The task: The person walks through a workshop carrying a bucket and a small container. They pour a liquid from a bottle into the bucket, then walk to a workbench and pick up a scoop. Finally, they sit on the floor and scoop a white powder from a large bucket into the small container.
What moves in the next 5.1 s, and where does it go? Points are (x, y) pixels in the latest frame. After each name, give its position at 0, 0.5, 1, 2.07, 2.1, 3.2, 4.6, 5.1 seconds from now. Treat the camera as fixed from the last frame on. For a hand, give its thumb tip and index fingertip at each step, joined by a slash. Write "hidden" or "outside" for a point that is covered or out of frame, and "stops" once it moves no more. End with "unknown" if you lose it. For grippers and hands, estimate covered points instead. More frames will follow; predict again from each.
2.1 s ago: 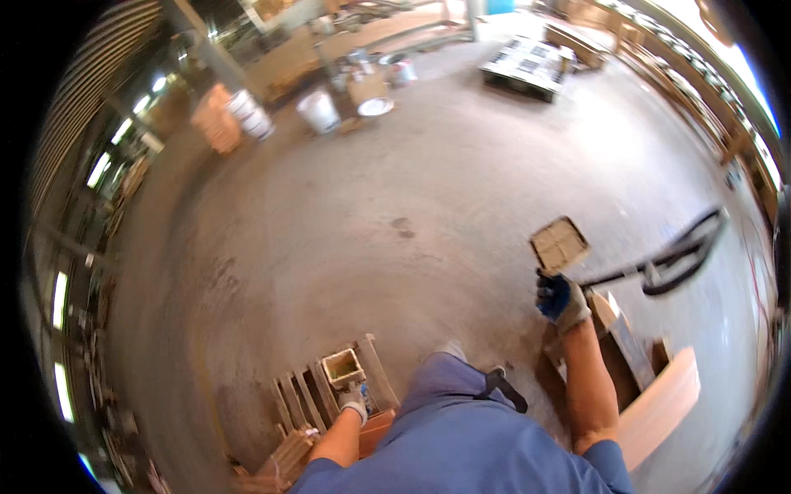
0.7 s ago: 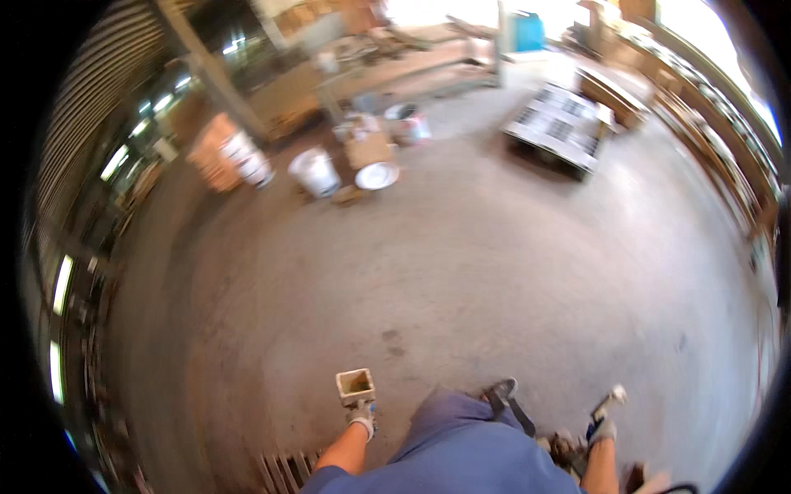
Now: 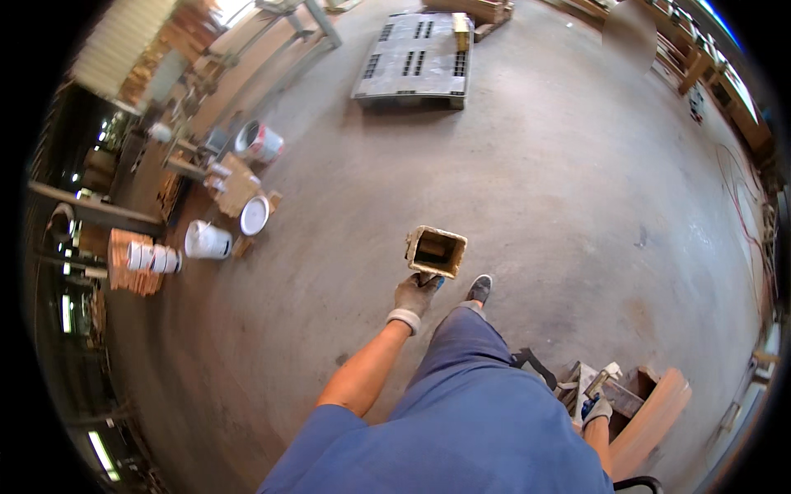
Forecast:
large square glue-crusted container with handle: (436, 252) (546, 182) (484, 176) (707, 198) (706, 196) (758, 303) hidden hidden
small shallow glue-crusted container with handle: (607, 375) (595, 399) (637, 354) (649, 363) (656, 363) (680, 393) (702, 450) hidden
left hand: (436, 278)/(430, 281) (537, 204)/(531, 212) (492, 195)/(491, 205) (700, 207)/(700, 205) (700, 211)/(700, 210) (752, 308)/(752, 306) unknown
right hand: (601, 389)/(596, 396) (587, 410)/(581, 412) (630, 371)/(623, 372) (646, 374)/(642, 369) (652, 376)/(649, 372) (679, 396)/(675, 395) (702, 454)/(699, 452) unknown

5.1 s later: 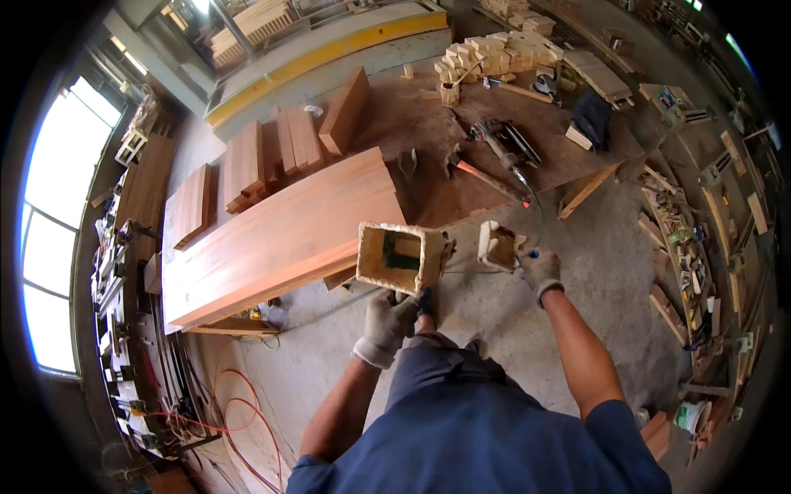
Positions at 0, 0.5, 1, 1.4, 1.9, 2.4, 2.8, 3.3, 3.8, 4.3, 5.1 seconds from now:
large square glue-crusted container with handle: (398, 257) (398, 170) (430, 168) (435, 192) (434, 212) (440, 215) (440, 219) (448, 206) (448, 199) (444, 213) (440, 219)
small shallow glue-crusted container with handle: (498, 247) (462, 213) (454, 187) hidden hidden hidden hidden hidden hidden (450, 196) (449, 201)
long wooden stirring stick: (470, 73) (470, 73) (470, 73) (470, 73) (470, 73) (469, 77) (480, 55) (470, 68) (458, 105) (482, 201) (481, 209)
small round glue-crusted cup: (450, 94) (450, 94) (450, 94) (450, 94) (450, 94) (450, 94) (450, 94) (450, 94) (450, 94) (450, 94) (467, 100)
left hand: (425, 291)/(416, 307) (417, 206)/(410, 217) (444, 201)/(437, 208) (447, 218)/(440, 226) (445, 237)/(443, 241) (451, 240)/(445, 245) (450, 246)/(444, 248) (453, 235)/(446, 240) (456, 223)/(448, 232) (452, 243)/(454, 240) (453, 236)/(445, 245)
right hand: (519, 253)/(525, 263) (476, 212)/(485, 217) (481, 215)/(485, 217) (499, 210)/(500, 210) (482, 109)/(485, 115) (467, 80)/(468, 85) (507, 54)/(502, 59) (505, 87)/(500, 95) (476, 153)/(468, 149) (467, 119)/(470, 106) (466, 117)/(471, 98)

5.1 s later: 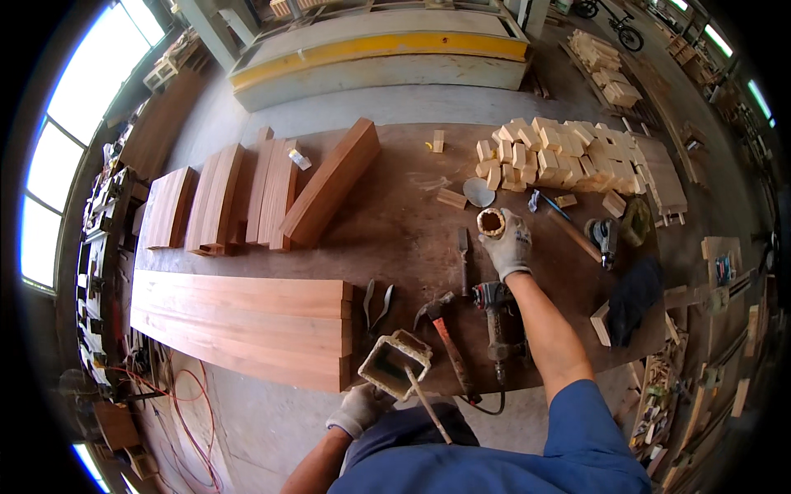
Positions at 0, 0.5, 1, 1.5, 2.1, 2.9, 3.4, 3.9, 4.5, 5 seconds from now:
large square glue-crusted container with handle: (393, 367) (382, 357) (381, 341) (409, 334) (424, 379) (427, 379) (426, 371) outside outside outside
small shallow glue-crusted container with handle: (413, 347) (407, 346) (408, 346) (417, 359) hidden hidden hidden hidden outside outside
long wooden stirring stick: (428, 405) (412, 390) (410, 371) (444, 364) (472, 388) (473, 398) (472, 399) outside outside outside
left hand: (395, 397)/(386, 396) (387, 393)/(383, 385) (389, 379)/(384, 378) (373, 408)/(371, 391) (387, 394)/(379, 353) (416, 398)/(442, 378) (400, 396)/(433, 380) (380, 490)/(412, 481) outside outside
right hand: (484, 236)/(501, 212) (480, 228)/(496, 215) (440, 379)/(443, 375) (375, 367)/(382, 366) (406, 413)/(417, 407) (404, 409)/(416, 407) (399, 399)/(403, 395) outside outside outside

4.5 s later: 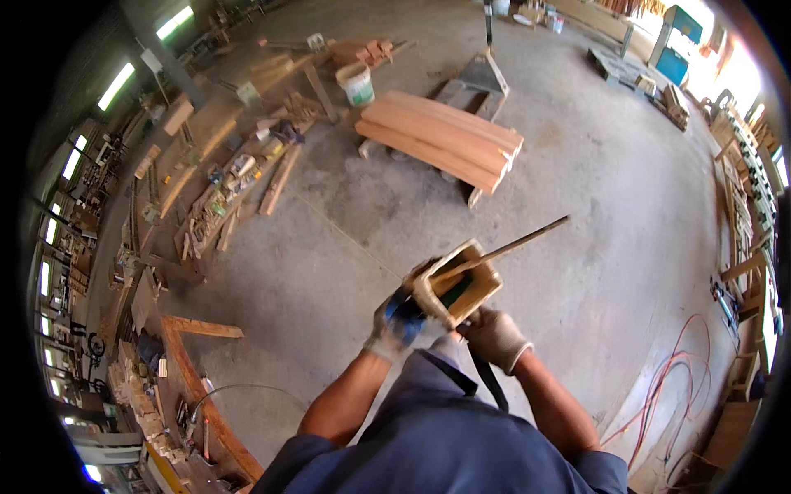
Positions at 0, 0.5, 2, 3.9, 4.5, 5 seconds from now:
large square glue-crusted container with handle: (459, 284) (584, 201) (588, 62) outside outside outside
small shallow glue-crusted container with handle: (424, 277) (546, 205) (574, 62) hidden hidden hidden
long wooden stirring stick: (501, 251) (620, 189) (596, 57) outside outside outside
left hand: (404, 287)/(430, 274) (530, 197)/(540, 203) (570, 59)/(574, 64) (498, 3)/(500, 5) outside outside
right hand: (458, 325)/(461, 320) (575, 233)/(575, 237) (594, 67)/(595, 71) (512, 0)/(512, 4) outside outside

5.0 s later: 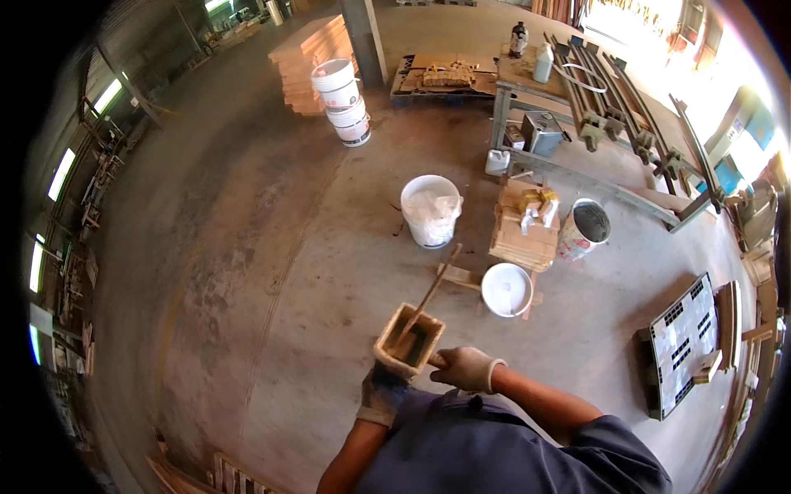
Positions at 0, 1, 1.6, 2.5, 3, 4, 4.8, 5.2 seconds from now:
large square glue-crusted container with handle: (409, 340) (379, 165) (411, 204) (467, 248) (466, 237) (453, 228) hidden hidden
small shallow glue-crusted container with handle: hidden (370, 215) (408, 243) (447, 269) (452, 261) hidden hidden hidden
long wooden stirring stick: (428, 296) (425, 191) (457, 242) (490, 272) (489, 248) (475, 237) hidden hidden
left hand: (380, 357)/(391, 349) (359, 213)/(377, 218) (403, 236)/(410, 248) (444, 263)/(451, 271) (452, 253)/(458, 258) (438, 238)/(446, 220) (409, 187)/(413, 186) (403, 190)/(406, 187)
right hand: (429, 378)/(434, 365) (383, 240)/(394, 244) (384, 260)/(387, 266) (447, 282)/(451, 287) (455, 267)/(458, 269) (468, 246)/(471, 251) (469, 231)/(474, 230) (441, 225)/(441, 223)

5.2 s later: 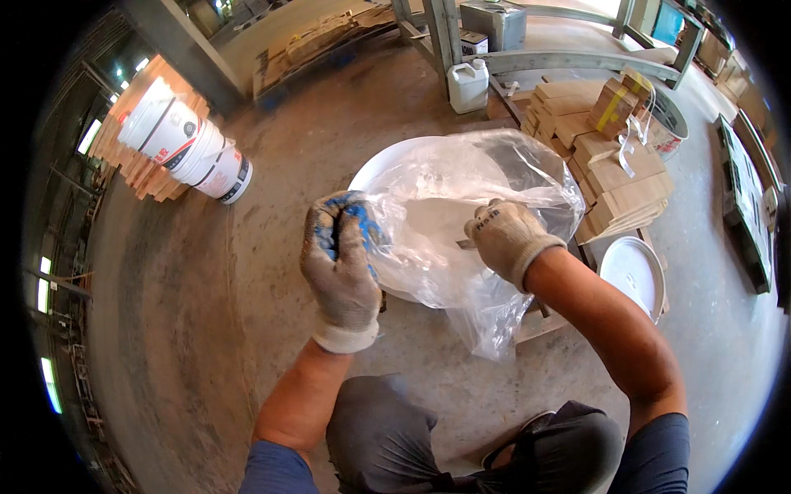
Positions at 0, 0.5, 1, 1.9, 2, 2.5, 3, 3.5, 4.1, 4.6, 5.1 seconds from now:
clear plastic liner bag: (467, 228) (454, 249) (444, 242) (489, 217) (489, 217) (476, 239) (462, 250) (479, 220) (444, 232) (447, 227) (445, 242)
metal-handled scoop: (467, 243) (471, 227) (474, 210) hidden hidden hidden (470, 225) (501, 229) (505, 226) (476, 229) (468, 218)
left hand: (352, 217)/(356, 203) (354, 240)/(355, 223) (342, 236)/(336, 209) (449, 254)/(481, 235) (500, 230)/(523, 225) (441, 186)/(479, 160) (408, 243)/(455, 189) (440, 276)/(462, 248) (357, 313)/(354, 309) (455, 332)/(462, 318) (424, 384)/(444, 378)
right hand: (486, 240)/(480, 237) (478, 245)/(480, 241) (507, 209)/(510, 203) (503, 248)/(497, 239) (510, 251)/(506, 243) (503, 250)/(480, 222) (476, 235)/(484, 232) (540, 225)/(535, 230) (559, 226)/(554, 227) (503, 229)/(494, 223) (500, 234)/(493, 227)

